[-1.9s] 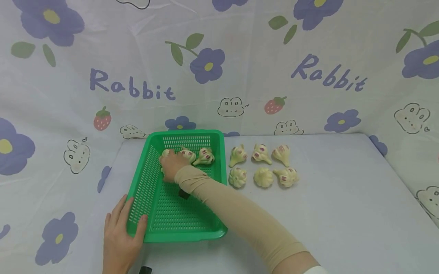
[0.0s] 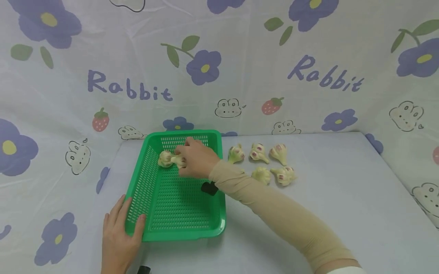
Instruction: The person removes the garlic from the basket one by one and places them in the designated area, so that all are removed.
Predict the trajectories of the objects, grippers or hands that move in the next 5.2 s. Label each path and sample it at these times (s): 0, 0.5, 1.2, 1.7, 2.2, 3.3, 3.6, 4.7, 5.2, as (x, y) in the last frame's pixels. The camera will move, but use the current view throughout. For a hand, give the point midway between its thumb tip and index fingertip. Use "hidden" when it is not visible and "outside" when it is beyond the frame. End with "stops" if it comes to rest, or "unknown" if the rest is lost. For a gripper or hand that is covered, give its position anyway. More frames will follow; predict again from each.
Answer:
garlic bulb: (181, 161) (199, 161) (233, 158) (238, 165) (239, 179) (238, 201) (238, 201) (241, 203) (241, 203)
right hand: (187, 161) (203, 159) (235, 156) (239, 162) (241, 175) (240, 196) (240, 195) (241, 171) (242, 163)

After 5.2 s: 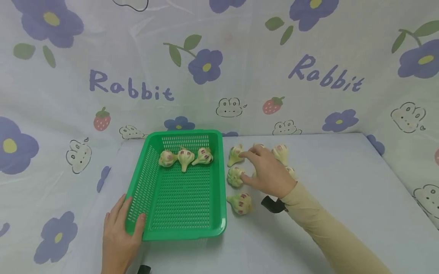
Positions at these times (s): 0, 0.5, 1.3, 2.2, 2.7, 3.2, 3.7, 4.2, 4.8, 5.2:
garlic bulb: (167, 158) (167, 158) (167, 158) (167, 158) (167, 158) (164, 159) (163, 160) (162, 160) (158, 156) (154, 153)
right hand: (242, 163) (240, 152) (230, 140) (186, 146) (173, 150) (171, 151) (171, 157) (170, 154) (165, 153) (162, 152)

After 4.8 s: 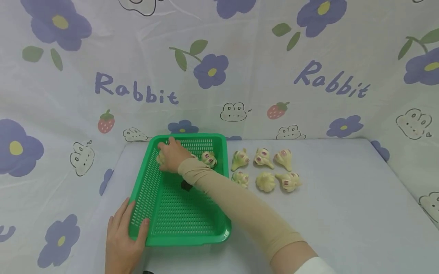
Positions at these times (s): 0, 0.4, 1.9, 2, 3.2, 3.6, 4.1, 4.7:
garlic bulb: (162, 159) (158, 156) (198, 164) (204, 165) (261, 178) (263, 194) (265, 203) (264, 203)
right hand: (169, 156) (165, 155) (202, 162) (208, 162) (259, 173) (261, 188) (263, 196) (263, 195)

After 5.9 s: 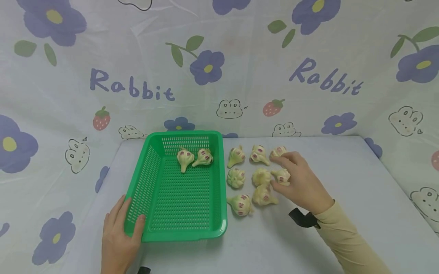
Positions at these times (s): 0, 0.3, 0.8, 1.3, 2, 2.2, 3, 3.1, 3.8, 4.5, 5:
garlic bulb: (185, 158) (185, 158) (185, 158) (185, 158) (185, 158) (185, 158) hidden hidden (180, 164) (180, 163) (172, 160)
right hand: (270, 167) (265, 168) (242, 164) (217, 157) (194, 150) (188, 148) (180, 154) (179, 154) (183, 154) (182, 155) (175, 154)

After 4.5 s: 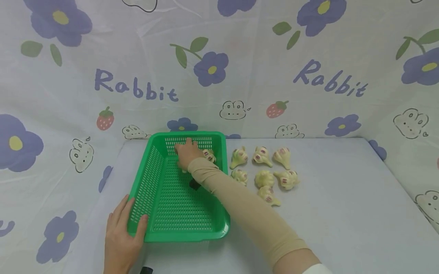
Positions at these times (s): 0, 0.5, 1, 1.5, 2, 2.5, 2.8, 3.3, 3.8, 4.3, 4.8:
garlic bulb: (182, 164) (175, 161) (171, 156) (175, 158) (200, 161) (239, 162) (261, 166) (294, 170) (296, 189) (291, 200) (292, 200)
right hand: (185, 155) (178, 154) (176, 153) (181, 155) (205, 158) (235, 163) (257, 164) (286, 167) (289, 183) (285, 190) (285, 189)

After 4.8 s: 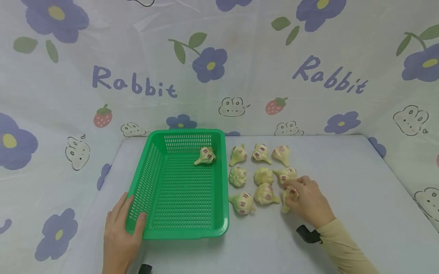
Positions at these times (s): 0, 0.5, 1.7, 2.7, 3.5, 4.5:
right hand: (284, 186) (285, 177) (220, 158) (198, 144) (202, 149) (200, 152)

